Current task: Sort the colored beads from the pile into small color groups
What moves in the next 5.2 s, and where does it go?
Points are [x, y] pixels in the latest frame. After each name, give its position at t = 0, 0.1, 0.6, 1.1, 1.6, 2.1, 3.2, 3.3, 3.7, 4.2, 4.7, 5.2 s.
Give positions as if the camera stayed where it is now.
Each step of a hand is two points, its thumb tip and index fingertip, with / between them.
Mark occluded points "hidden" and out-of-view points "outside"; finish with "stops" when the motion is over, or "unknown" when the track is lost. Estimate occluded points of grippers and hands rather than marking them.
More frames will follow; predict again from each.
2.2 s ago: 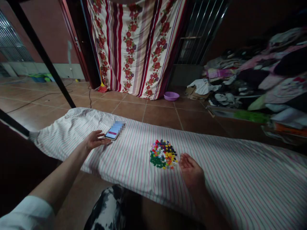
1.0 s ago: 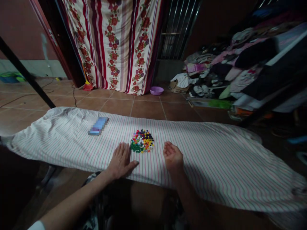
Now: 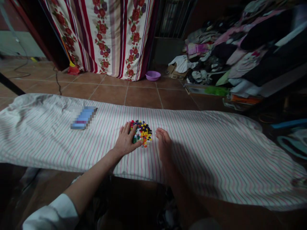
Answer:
left hand: [142, 142]/[136, 126] [142, 141]/[138, 125] [142, 135]/[141, 124] [140, 134]/[142, 121] [140, 141]/[139, 127] [131, 151]/[131, 130] [132, 140]/[137, 131] [133, 139]/[138, 132] [132, 135]/[135, 129] [134, 135]/[138, 127] [136, 135]/[139, 128] [137, 133]/[140, 130]
right hand: [157, 133]/[157, 129] [155, 132]/[155, 128] [148, 129]/[146, 124] [148, 129]/[145, 124] [156, 135]/[154, 131] [151, 145]/[151, 136] [148, 138]/[143, 131] [147, 138]/[141, 130] [150, 137]/[143, 130] [148, 137]/[142, 128] [146, 136]/[139, 126] [145, 133]/[139, 125]

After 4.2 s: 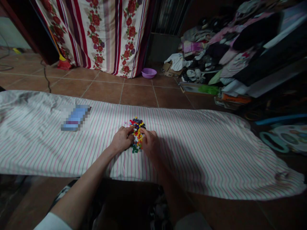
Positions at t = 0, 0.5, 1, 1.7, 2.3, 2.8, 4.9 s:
left hand: [131, 135]/[135, 127] [134, 135]/[136, 128] [134, 133]/[137, 130] [127, 131]/[129, 126] [133, 133]/[135, 122] [132, 127]/[134, 124] [126, 129]/[130, 121]
right hand: [146, 137]/[139, 128] [143, 136]/[137, 126] [142, 133]/[136, 126] [145, 128]/[142, 123] [142, 131]/[138, 122] [142, 132]/[136, 123] [135, 127]/[129, 124]

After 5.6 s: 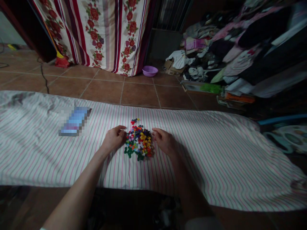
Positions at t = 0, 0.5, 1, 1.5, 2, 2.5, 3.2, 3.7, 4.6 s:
left hand: [124, 131]/[125, 129] [133, 131]/[133, 128] [133, 133]/[134, 124] [135, 131]/[137, 124] [137, 127]/[142, 124] [142, 126]/[145, 121] [140, 122]/[142, 121] [132, 131]/[137, 123] [125, 130]/[126, 123]
right hand: [155, 133]/[151, 130] [149, 131]/[144, 127] [144, 132]/[139, 126] [148, 129]/[143, 126] [150, 132]/[145, 130] [152, 131]/[148, 130] [154, 130]/[149, 127] [149, 132]/[144, 124] [149, 129]/[145, 126]

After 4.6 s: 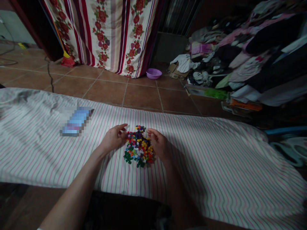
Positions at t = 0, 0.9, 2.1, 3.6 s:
left hand: [126, 133]/[128, 125] [129, 135]/[131, 125] [133, 139]/[133, 131] [134, 156]/[137, 153]
right hand: [151, 133]/[147, 130] [147, 136]/[141, 129] [148, 141]/[144, 134] [148, 153]/[142, 150]

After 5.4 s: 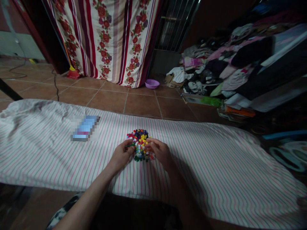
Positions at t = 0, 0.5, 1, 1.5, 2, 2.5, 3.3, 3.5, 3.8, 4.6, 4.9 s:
right hand: [150, 142]/[146, 140] [152, 142]/[148, 141] [157, 140]/[153, 137] [159, 141]/[155, 137] [153, 135]/[149, 131] [146, 134]/[144, 127] [149, 133]/[142, 131] [155, 133]/[148, 132] [151, 136]/[146, 133] [156, 132]/[145, 132] [158, 133]/[149, 133]

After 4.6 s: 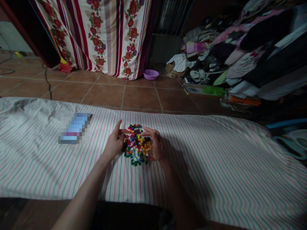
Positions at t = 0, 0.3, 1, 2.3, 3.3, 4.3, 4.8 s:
left hand: [123, 135]/[120, 120] [117, 142]/[118, 127] [126, 141]/[124, 126] [127, 142]/[127, 131] [132, 155]/[136, 151] [138, 172]/[141, 174] [121, 139]/[124, 139]

